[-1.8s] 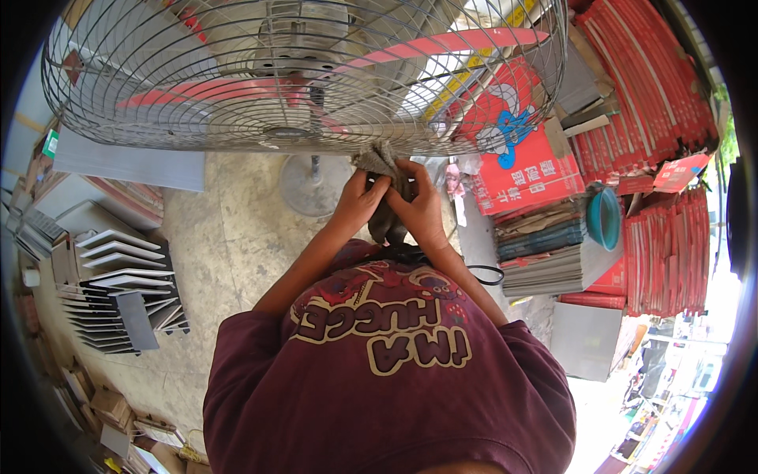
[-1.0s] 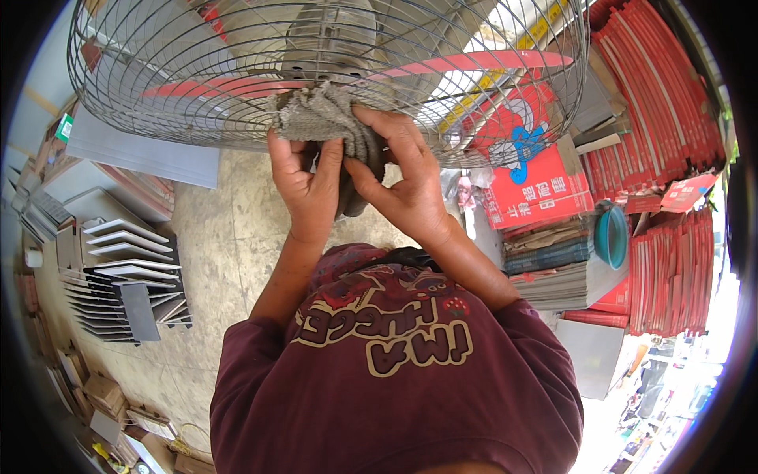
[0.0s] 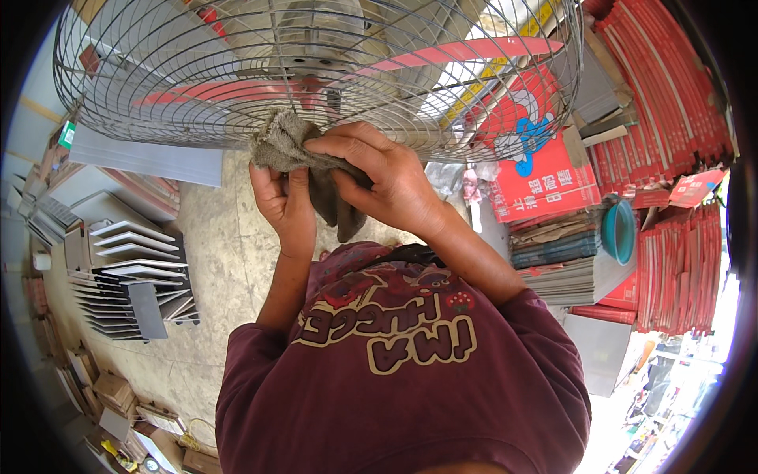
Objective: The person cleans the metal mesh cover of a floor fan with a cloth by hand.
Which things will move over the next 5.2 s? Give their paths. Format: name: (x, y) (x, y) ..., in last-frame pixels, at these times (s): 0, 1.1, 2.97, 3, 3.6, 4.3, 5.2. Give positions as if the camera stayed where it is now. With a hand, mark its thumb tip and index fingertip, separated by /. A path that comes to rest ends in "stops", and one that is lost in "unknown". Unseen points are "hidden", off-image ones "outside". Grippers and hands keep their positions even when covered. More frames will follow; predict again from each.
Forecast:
gray knitted glove rag: (306, 160) (437, 171) (396, 197) (396, 197) (398, 199) (393, 194) (314, 157)
left hand: (298, 162)/(277, 137) (441, 171)/(432, 144) (389, 175)/(383, 146) (389, 176)/(384, 150) (381, 181)/(378, 157) (380, 194)/(379, 172) (323, 192)/(296, 154)
right hand: (345, 175)/(319, 144) (440, 184)/(458, 158) (414, 196)/(424, 174) (415, 196)/(424, 174) (418, 201)/(426, 174) (406, 198)/(412, 172) (340, 176)/(327, 133)

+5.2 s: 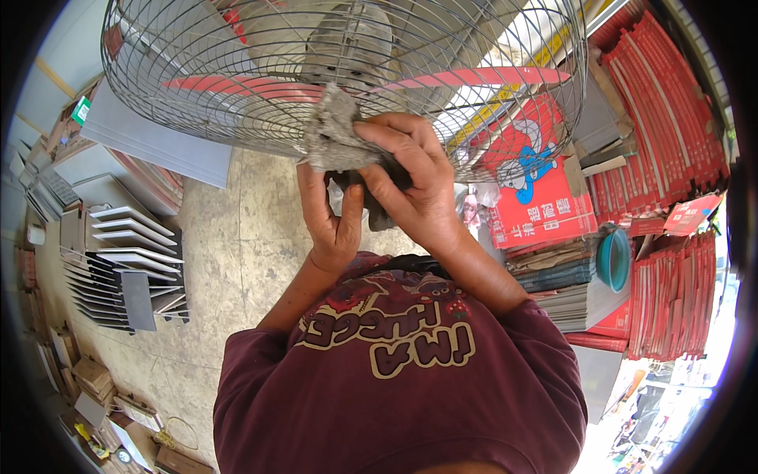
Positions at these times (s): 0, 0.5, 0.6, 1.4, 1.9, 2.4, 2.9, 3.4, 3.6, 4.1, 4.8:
gray knitted glove rag: (349, 150) (368, 129) (387, 133) (480, 169) (483, 178) (455, 200) (410, 181) (339, 117) (368, 118) (465, 150) (483, 196)
left hand: (352, 185)/(330, 148) (373, 163)/(362, 123) (391, 166)/(383, 129) (473, 195)/(479, 156) (473, 201)/(481, 169) (454, 219)/(455, 181) (415, 216)/(402, 170) (358, 145)/(312, 105) (387, 154)/(346, 108) (472, 179)/(466, 128) (483, 212)/(490, 176)
right hand: (372, 170)/(369, 128) (391, 154)/(395, 110) (409, 156)/(418, 115) (489, 182)/(503, 160) (490, 185)/(488, 174) (462, 209)/(458, 203) (424, 213)/(431, 172) (365, 142)/(366, 92) (394, 148)/(402, 103) (478, 172)/(491, 143) (490, 203)/(486, 197)

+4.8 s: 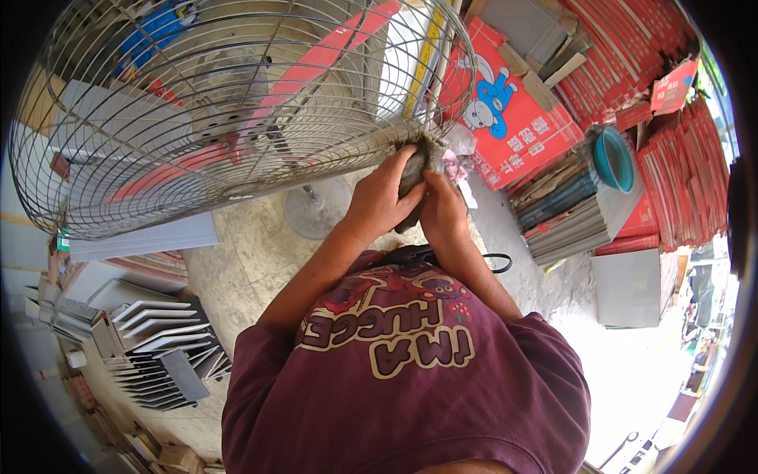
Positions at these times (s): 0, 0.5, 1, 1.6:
gray knitted glove rag: (417, 169) (400, 167) (189, 181) (191, 174)
left hand: (421, 187)/(413, 147) (410, 215)/(387, 152) (239, 197)/(179, 180) (223, 188)/(192, 165)
right hand: (430, 172)/(423, 168) (413, 196)/(420, 160) (245, 213)/(202, 170) (245, 187)/(200, 167)

